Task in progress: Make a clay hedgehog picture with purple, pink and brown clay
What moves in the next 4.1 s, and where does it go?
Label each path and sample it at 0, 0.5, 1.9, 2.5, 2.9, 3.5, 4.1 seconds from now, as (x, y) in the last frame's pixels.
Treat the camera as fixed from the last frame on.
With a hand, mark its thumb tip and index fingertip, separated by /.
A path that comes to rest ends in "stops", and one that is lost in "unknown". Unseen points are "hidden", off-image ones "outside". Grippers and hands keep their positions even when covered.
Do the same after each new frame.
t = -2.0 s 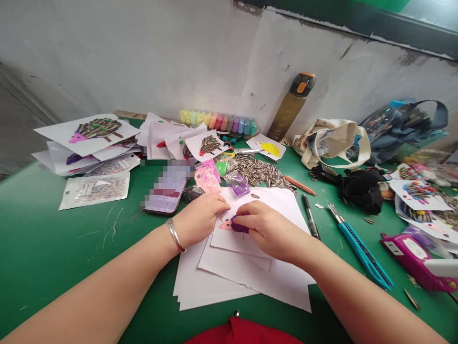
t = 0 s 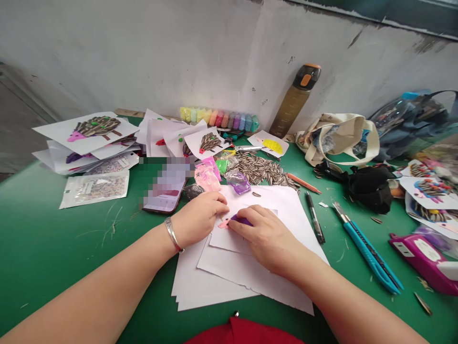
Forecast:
right hand: (243, 231)/(228, 226) (242, 231)/(228, 225) (249, 231)/(232, 228) (249, 230)/(233, 228) (252, 226)/(236, 224) (250, 227)/(234, 225) (248, 223)/(229, 222)

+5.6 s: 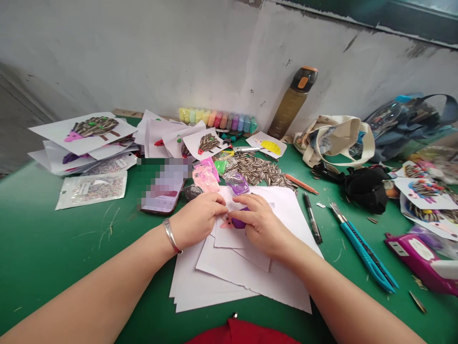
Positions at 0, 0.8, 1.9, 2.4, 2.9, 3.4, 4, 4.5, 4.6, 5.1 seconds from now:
small white card with hedgehog picture: (239, 236) (249, 233) (249, 233) (249, 234) (245, 236) (241, 235) stops
striped sunflower seed: (254, 195) (254, 195) (258, 192) (249, 200) (240, 210) (233, 214) stops
left hand: (218, 212)/(231, 219) (216, 209)/(230, 213) (221, 214)/(231, 220) (222, 216)/(232, 222) (224, 215)/(232, 223) (227, 216)/(231, 225) (227, 218)/(228, 229) stops
right hand: (247, 220)/(226, 220) (275, 195)/(271, 195) (263, 193)/(258, 197) (260, 193)/(250, 195) (248, 214)/(240, 214) (241, 213)/(239, 221) (237, 215)/(236, 225) (237, 216)/(235, 224) (235, 218)/(232, 224) (237, 214)/(236, 223)

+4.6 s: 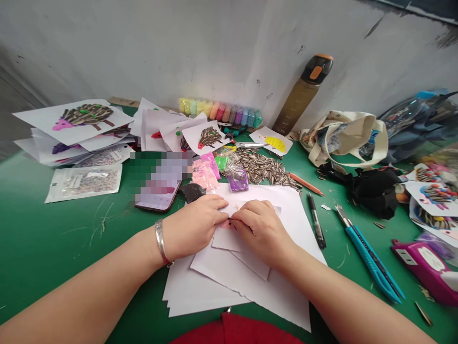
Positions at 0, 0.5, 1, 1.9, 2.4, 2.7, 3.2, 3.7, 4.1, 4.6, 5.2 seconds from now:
right hand: (235, 218)/(231, 225) (237, 215)/(236, 224) (234, 217)/(233, 224) (234, 215)/(230, 223) (240, 212)/(234, 219) (241, 214)/(235, 220) (238, 215)/(234, 221) (241, 214)/(235, 220) stops

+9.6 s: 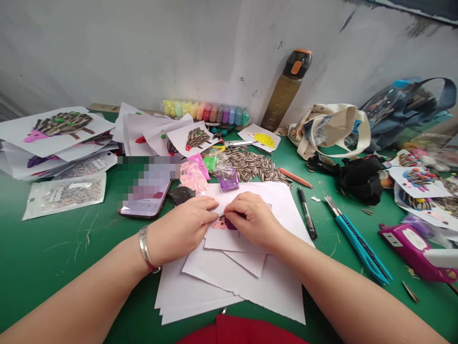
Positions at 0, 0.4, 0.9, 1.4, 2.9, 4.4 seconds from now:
right hand: (229, 212)/(225, 219) (228, 213)/(224, 220) (227, 212)/(223, 220) (232, 205)/(230, 212) (225, 212)/(222, 221) (226, 213)/(222, 222)

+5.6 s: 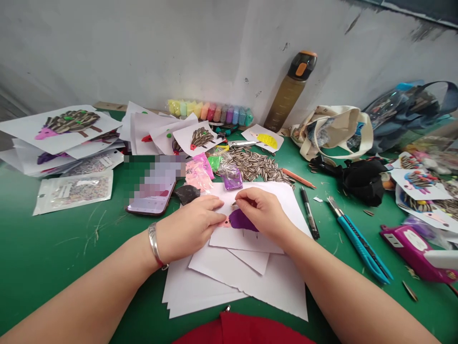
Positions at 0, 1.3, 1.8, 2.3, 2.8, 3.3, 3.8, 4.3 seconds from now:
striped sunflower seed: (235, 203) (226, 218) (225, 218) (226, 216) (226, 215) (262, 182) (261, 189) (260, 188)
left hand: (226, 221)/(226, 229) (219, 218)/(224, 229) (219, 218)/(224, 228) (218, 217)/(223, 229) (220, 217)/(224, 229) (213, 202)/(222, 200) (208, 196)/(213, 193) (206, 191)/(214, 183)
right hand: (242, 201)/(237, 205) (231, 213)/(229, 222) (230, 211)/(230, 222) (233, 210)/(231, 219) (233, 210)/(230, 219) (268, 182)/(263, 184) (268, 187)/(262, 191) (266, 189)/(263, 192)

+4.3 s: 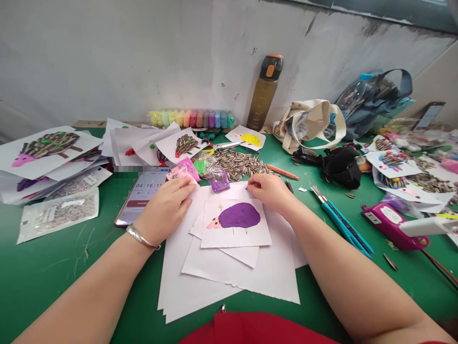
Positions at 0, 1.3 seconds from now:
left hand: (193, 197)/(201, 188) (190, 182)/(190, 175)

